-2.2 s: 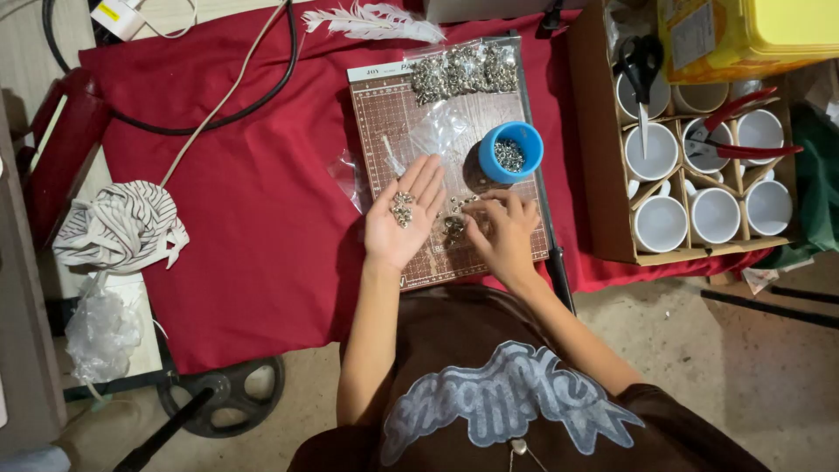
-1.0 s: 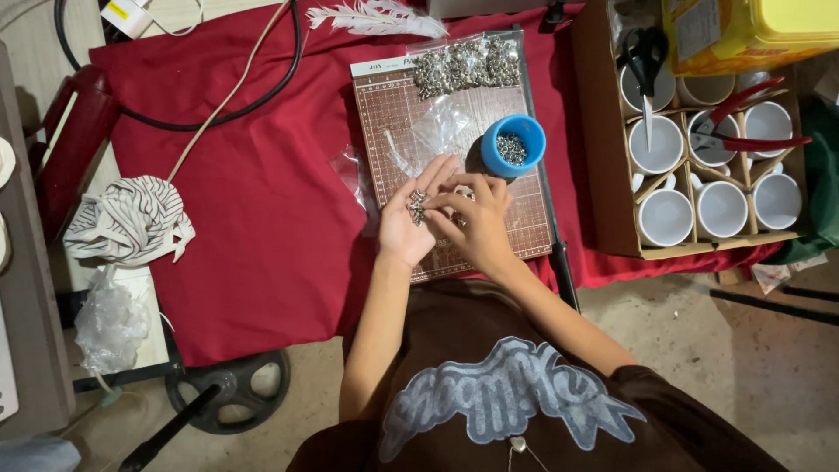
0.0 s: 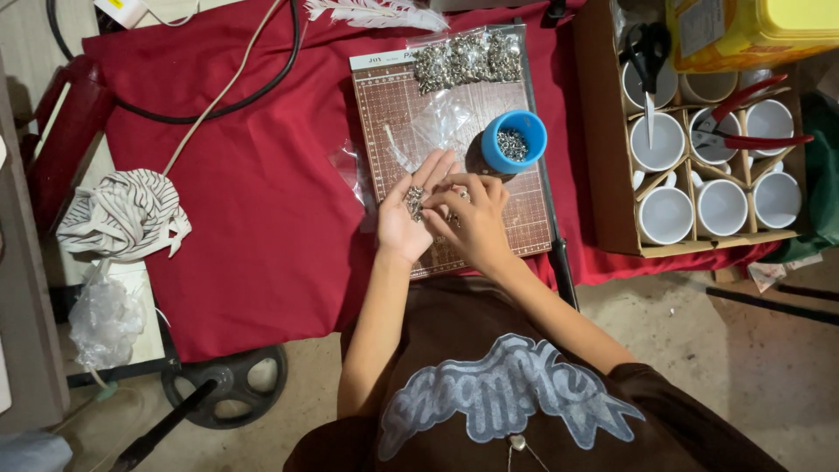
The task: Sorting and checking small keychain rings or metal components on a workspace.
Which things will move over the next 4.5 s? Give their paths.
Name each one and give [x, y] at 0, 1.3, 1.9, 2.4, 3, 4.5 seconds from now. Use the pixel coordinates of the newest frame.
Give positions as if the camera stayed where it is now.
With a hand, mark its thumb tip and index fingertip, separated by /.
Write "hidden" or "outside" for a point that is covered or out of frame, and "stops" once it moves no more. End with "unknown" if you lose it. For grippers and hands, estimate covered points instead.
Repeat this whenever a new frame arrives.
left hand: [407, 175]/[439, 151] [405, 175]/[434, 148] [398, 177]/[431, 150] [387, 171]/[439, 155] [412, 175]/[446, 158] [416, 176]/[446, 155]
right hand: [428, 215]/[431, 203] [418, 229]/[424, 216] [461, 219]/[467, 212] [414, 228]/[420, 215] [448, 220]/[455, 209] [422, 220]/[427, 204]

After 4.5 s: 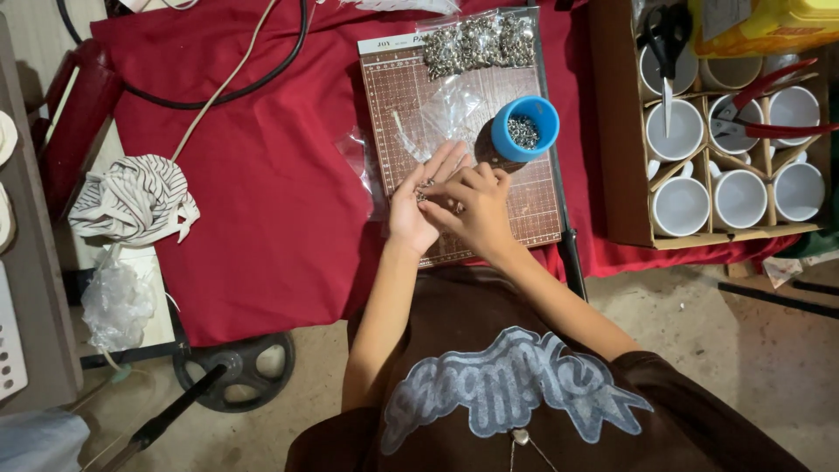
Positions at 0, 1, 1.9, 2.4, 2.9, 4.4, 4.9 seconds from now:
right hand: [425, 208]/[431, 192] [439, 207]/[444, 194] [461, 204]/[465, 197] [457, 200]/[464, 192] [438, 203]/[445, 195] [425, 201]/[427, 188] [470, 209]/[476, 198]

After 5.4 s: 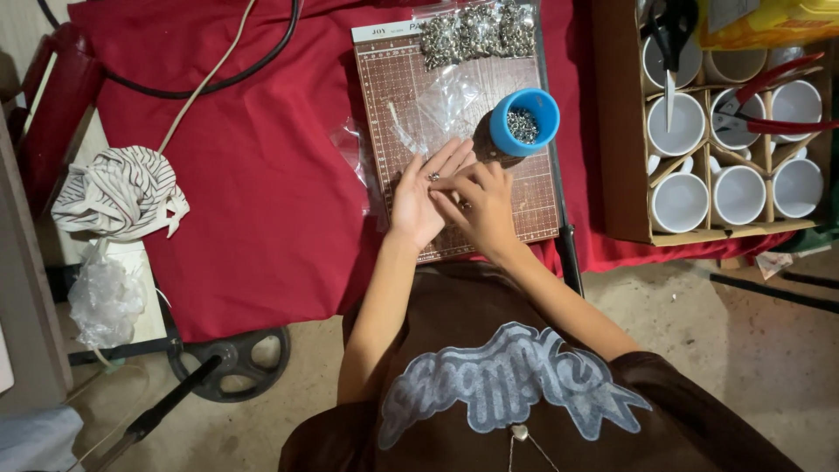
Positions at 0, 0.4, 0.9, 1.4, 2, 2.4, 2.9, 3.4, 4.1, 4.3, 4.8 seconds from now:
bunch of small silver metal parts: [434, 177] [429, 178] [433, 180] [432, 178] [437, 180] [438, 180] [431, 175] [427, 176] [434, 184] [438, 183] [450, 191]
right hand: [436, 198]/[438, 184] [469, 198]/[476, 185] [456, 195]/[464, 186] [448, 190]/[451, 178] [448, 192]/[453, 180] [447, 196]/[455, 182] [454, 193]/[464, 180] [464, 197]/[472, 188] [442, 189]/[449, 178] stops

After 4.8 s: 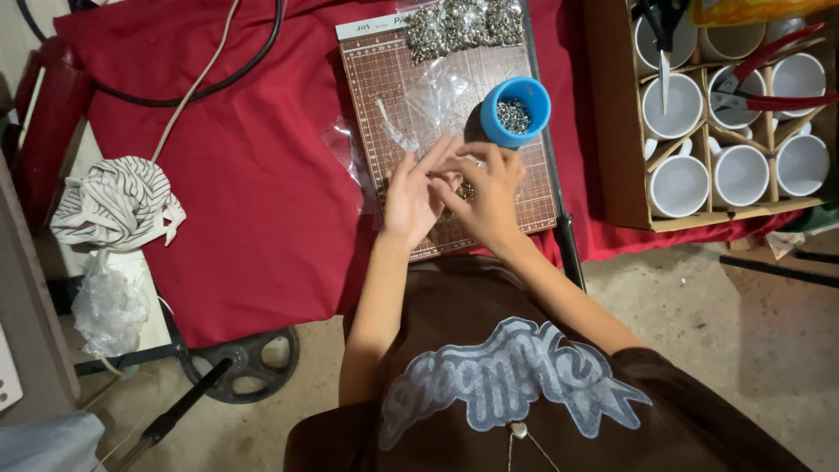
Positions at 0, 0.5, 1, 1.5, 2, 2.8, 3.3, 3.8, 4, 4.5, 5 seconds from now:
bunch of small silver metal parts: [442, 188] [455, 196] [457, 184] [457, 190] [457, 197] stops
left hand: [407, 149]/[450, 136] [412, 153]/[437, 140] [420, 161]/[419, 132] [415, 160]/[408, 125] [413, 162]/[411, 127] [410, 154]/[408, 122] [402, 148]/[400, 121] [411, 147]/[405, 119] [421, 130]/[416, 98] [436, 102]/[468, 83] [443, 114]/[467, 98]
right hand: [439, 187]/[443, 172] [459, 178]/[468, 169] [451, 193]/[461, 148] [434, 217]/[428, 202] [496, 159]/[508, 117] [514, 177]/[508, 149] [516, 134]/[500, 133] [523, 128]/[517, 127] [538, 118]/[530, 122] [508, 117]/[500, 105] [465, 152]/[436, 138]

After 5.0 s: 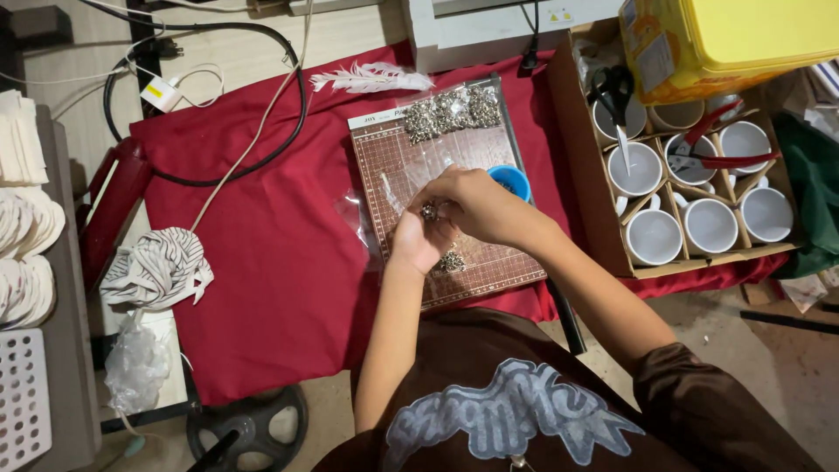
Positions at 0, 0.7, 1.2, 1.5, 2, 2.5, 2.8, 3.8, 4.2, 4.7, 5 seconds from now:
bunch of small silver metal parts: [429, 211] [426, 215] [402, 218] [395, 219] [391, 218] [392, 221] [391, 221] [397, 220] [404, 218] [408, 217] [408, 211]
left hand: [430, 187]/[450, 174] [419, 183]/[447, 170] [390, 192]/[411, 174] [383, 195]/[402, 176] [381, 193]/[399, 172] [380, 195]/[402, 174] [380, 197]/[401, 176] [385, 195]/[407, 173] [387, 195]/[415, 174] [393, 194]/[421, 172] [395, 187]/[420, 162]
right hand: [444, 213]/[419, 203] [438, 210]/[435, 199] [447, 230]/[451, 224] [447, 234]/[447, 228] [494, 249]/[495, 240] [457, 253]/[459, 248] [459, 246]/[461, 239] [440, 229]/[440, 221] [422, 227]/[424, 212] [420, 220]/[423, 206] [438, 200]/[443, 191]

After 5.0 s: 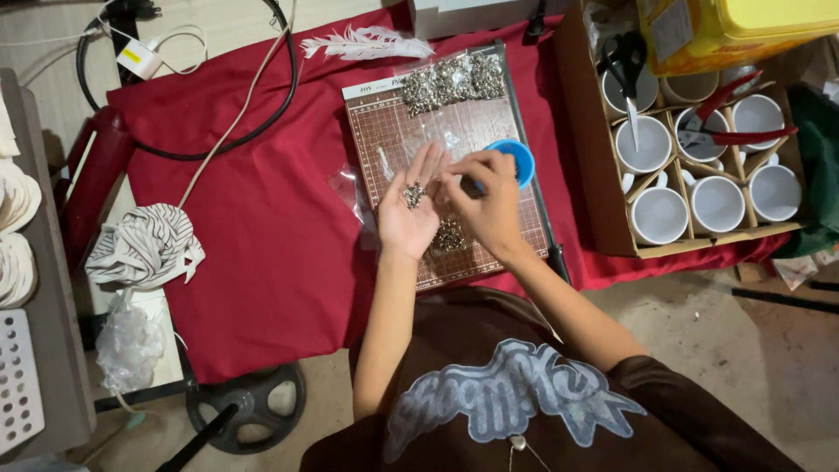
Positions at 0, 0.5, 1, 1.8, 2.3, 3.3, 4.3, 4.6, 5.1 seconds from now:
left hand: [400, 170]/[427, 144] [389, 175]/[423, 150] [384, 173]/[422, 151] [387, 176]/[425, 154] [385, 175]/[424, 153] [383, 176]/[422, 153] [382, 179]/[423, 156] [372, 179]/[411, 153] [380, 179]/[420, 157]
right hand: [445, 184]/[450, 175] [445, 212]/[445, 203] [447, 212]/[452, 202] [427, 205]/[428, 192] [423, 208]/[427, 195] [436, 227]/[443, 215] [419, 220]/[423, 209] [444, 231]/[450, 220] [416, 214]/[424, 204]

